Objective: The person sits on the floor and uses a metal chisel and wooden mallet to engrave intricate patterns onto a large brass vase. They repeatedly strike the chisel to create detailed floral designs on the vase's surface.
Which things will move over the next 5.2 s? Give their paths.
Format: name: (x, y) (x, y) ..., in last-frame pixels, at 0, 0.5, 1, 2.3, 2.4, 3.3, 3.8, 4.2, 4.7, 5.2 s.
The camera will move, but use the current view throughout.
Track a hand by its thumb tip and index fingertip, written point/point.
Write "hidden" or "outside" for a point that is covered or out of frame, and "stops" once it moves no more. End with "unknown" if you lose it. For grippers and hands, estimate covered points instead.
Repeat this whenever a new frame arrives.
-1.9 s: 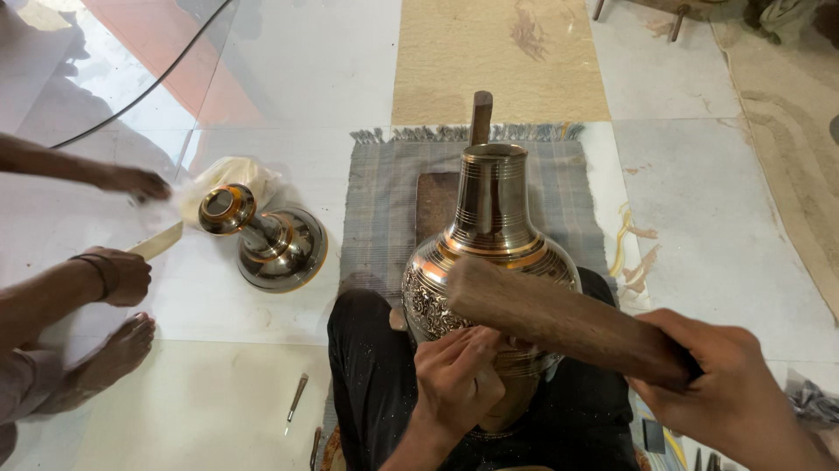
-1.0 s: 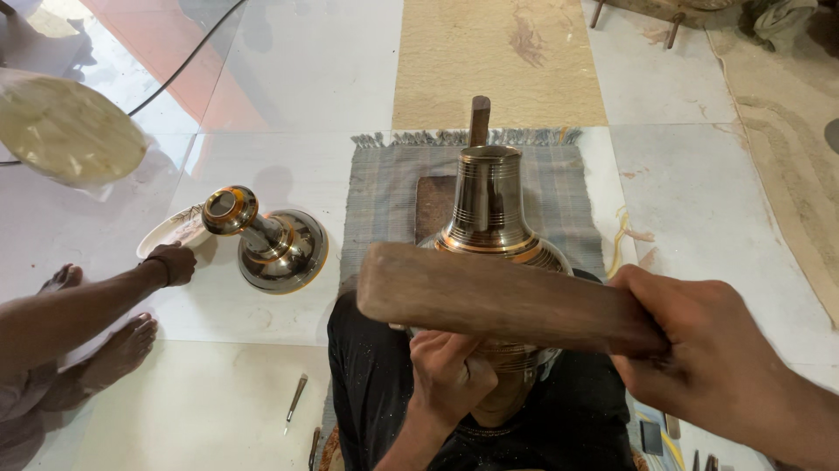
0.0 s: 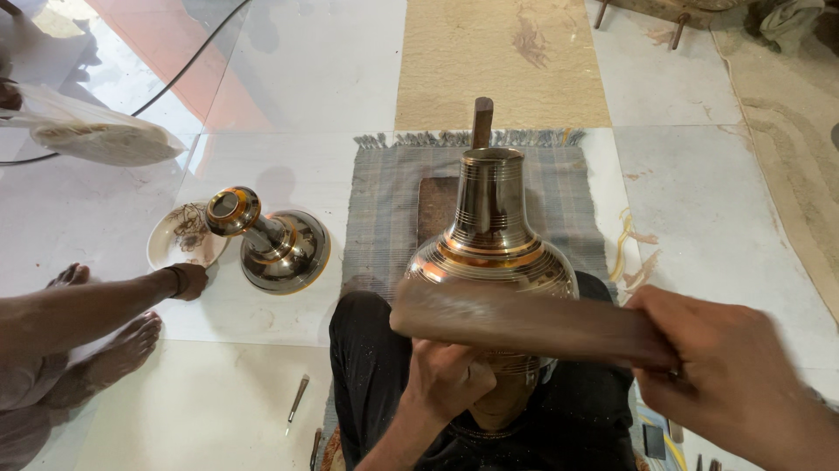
wooden mallet stick: (537, 324) (591, 322) (572, 300) (644, 311) (658, 330) (761, 369) (662, 362) (712, 381) (729, 426) (736, 410)
metal chisel: hidden hidden hidden (531, 322) (545, 341) (563, 352) (555, 353) (569, 362) (571, 366) (569, 370)
left hand: (477, 354)/(493, 335) (484, 350)/(501, 330) (476, 328)/(508, 295) (491, 329)/(534, 311) (490, 339)/(543, 323) (502, 345)/(555, 335) (507, 346)/(565, 340) (519, 345)/(570, 342) (512, 345)/(575, 347) (516, 356)/(572, 351)
right hand: (645, 370)/(637, 327) (657, 372)/(658, 332) (653, 361)/(660, 327) (600, 380)/(612, 370) (611, 392)/(626, 383) (677, 412)/(683, 388) (669, 405)/(682, 391) (667, 374)/(683, 382) (686, 392)/(703, 430) (678, 389)/(683, 411)

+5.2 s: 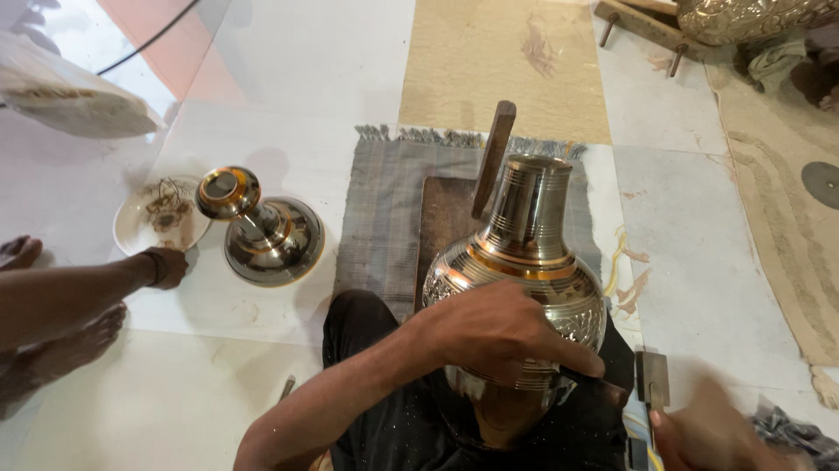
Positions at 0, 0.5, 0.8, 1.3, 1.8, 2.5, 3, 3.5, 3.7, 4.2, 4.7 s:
wooden mallet stick: (714, 421) (776, 418) (735, 422) (659, 362) (653, 356) (638, 354) (732, 390) (658, 383) (672, 405) (657, 385) (651, 365)
metal chisel: (590, 382) (582, 356) (587, 365) (585, 358) (569, 348) (568, 353) (586, 364) (588, 370) (593, 375) (589, 370) (568, 347)
left hand: (533, 364)/(597, 364) (517, 356)/(584, 339) (523, 362)/(594, 343) (538, 363)/(598, 344) (522, 348)/(589, 333) (525, 367)/(585, 341) (522, 359)/(583, 347) (525, 358)/(597, 355) (523, 358)/(597, 356) (517, 348)/(596, 351) (521, 353)/(584, 329)
right hand: (663, 400)/(664, 420) (666, 414)/(688, 412) (670, 393)/(684, 381) (629, 408)/(647, 394) (667, 401)/(679, 370) (655, 396)/(665, 381) (652, 400)/(669, 395) (649, 402)/(667, 396) (652, 402)/(669, 395) (658, 408)/(674, 398) (673, 402)/(683, 386)

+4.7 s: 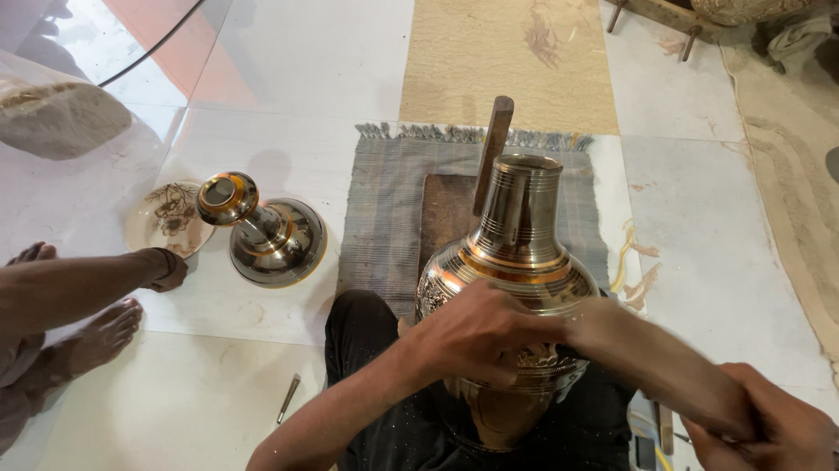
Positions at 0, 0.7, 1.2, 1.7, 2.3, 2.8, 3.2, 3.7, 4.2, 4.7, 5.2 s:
wooden mallet stick: (662, 366) (671, 344) (778, 338) (653, 334) (695, 371) (634, 376) (646, 387) (628, 397) (630, 349) (640, 362) (626, 340)
metal chisel: (568, 351) (574, 336) (574, 340) (570, 343) (558, 345) (563, 349) (568, 353) (563, 354) (557, 339) (552, 324) (557, 320)
left hand: (520, 355)/(584, 333) (520, 343)/(580, 324) (510, 341)/(567, 322) (511, 344)/(579, 322) (491, 336)/(543, 333) (494, 338)/(570, 328) (497, 334)/(571, 330) (502, 330)/(570, 329) (498, 311)/(561, 303) (500, 312)/(559, 300) (515, 326)/(573, 305)
right hand: (685, 405)/(696, 389) (642, 403)/(660, 391) (666, 385)/(686, 374) (661, 390)/(667, 359) (658, 398)/(671, 353) (675, 415)/(694, 402) (669, 438)/(685, 403) (653, 431)/(672, 396) (676, 388)/(689, 390) (675, 427)/(687, 402) (636, 405)/(659, 385)

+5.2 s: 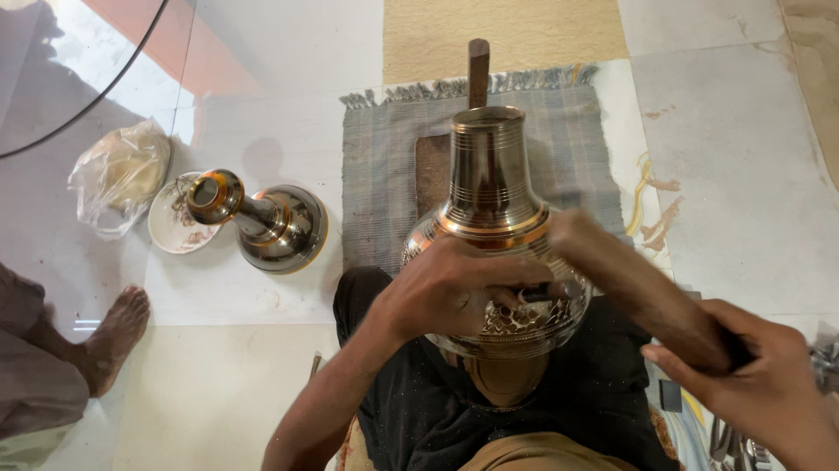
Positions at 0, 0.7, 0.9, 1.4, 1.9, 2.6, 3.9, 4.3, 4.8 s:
wooden mallet stick: (642, 292) (701, 303) (707, 306) (799, 364) (804, 380) (725, 333) (752, 303) (787, 336) (676, 323)
metal chisel: (537, 290) (546, 293) (549, 296) (561, 307) (567, 315) (571, 301) (571, 288) (572, 293) (561, 294)
left hand: (497, 299)/(549, 274) (500, 307)/(553, 277) (500, 310)/(558, 281) (494, 302)/(564, 289) (492, 301)/(567, 292) (508, 298)/(577, 284) (512, 291)/(574, 271) (504, 295)/(578, 276) (492, 288)/(571, 279)
right hand: (655, 360)/(682, 337) (717, 349)/(734, 351) (721, 349)/(737, 352) (723, 357)/(738, 360) (723, 368)/(740, 380) (714, 366)/(731, 386) (706, 364)/(712, 352) (708, 381)/(704, 356) (691, 375)/(703, 360)

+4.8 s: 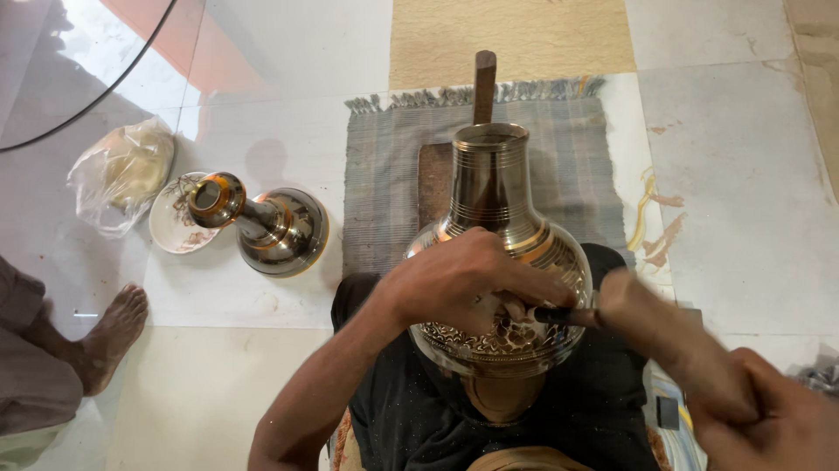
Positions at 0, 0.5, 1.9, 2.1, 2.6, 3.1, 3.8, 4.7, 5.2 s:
wooden mallet stick: (679, 344) (681, 374) (771, 367) (759, 399) (631, 380) (636, 373) (654, 386) (663, 463) (684, 382)
metal chisel: (562, 315) (558, 324) (562, 310) (560, 314) (502, 392) (447, 465) (580, 384) (574, 408) (585, 371)
left hand: (494, 307)/(573, 301) (495, 309)/(568, 308) (500, 304)/(561, 295) (486, 304)/(556, 296) (445, 372)/(456, 363) (468, 434)/(487, 426) (513, 356)/(584, 368) (525, 371)/(583, 391) (510, 343)/(582, 348)
right hand: (694, 397)/(707, 383) (687, 403)/(703, 377) (664, 374)/(689, 366) (664, 380)/(687, 371) (576, 424)/(590, 404) (576, 438)/(590, 404) (608, 439)/(627, 421) (608, 420)/(631, 425) (622, 419)/(643, 409)

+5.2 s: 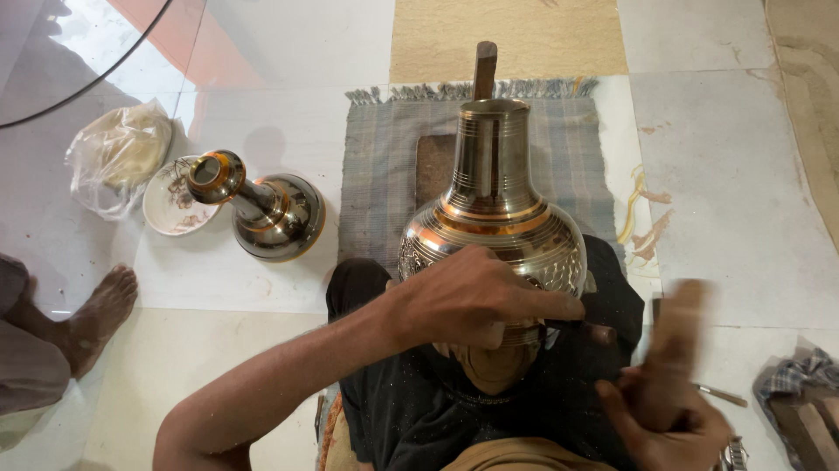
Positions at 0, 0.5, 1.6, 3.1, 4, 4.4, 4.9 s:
wooden mallet stick: (671, 356) (675, 367) (744, 427) (619, 348) (621, 318) (631, 331) (584, 325)
metal chisel: (581, 327) (579, 339) (578, 351) (575, 326) (555, 315) (554, 320) hidden
left hand: (508, 305)/(578, 304) (512, 310)/(575, 316) (514, 317)/(581, 327) (505, 311)/(569, 302) (502, 313)/(552, 300) (506, 316)/(554, 303) (489, 329)/(528, 308)
right hand: (611, 392)/(632, 383) (641, 385)/(651, 394) (624, 389)/(636, 394) (595, 388)/(609, 371) (631, 367)/(642, 331) (631, 368)/(643, 342) (633, 366)/(645, 346)

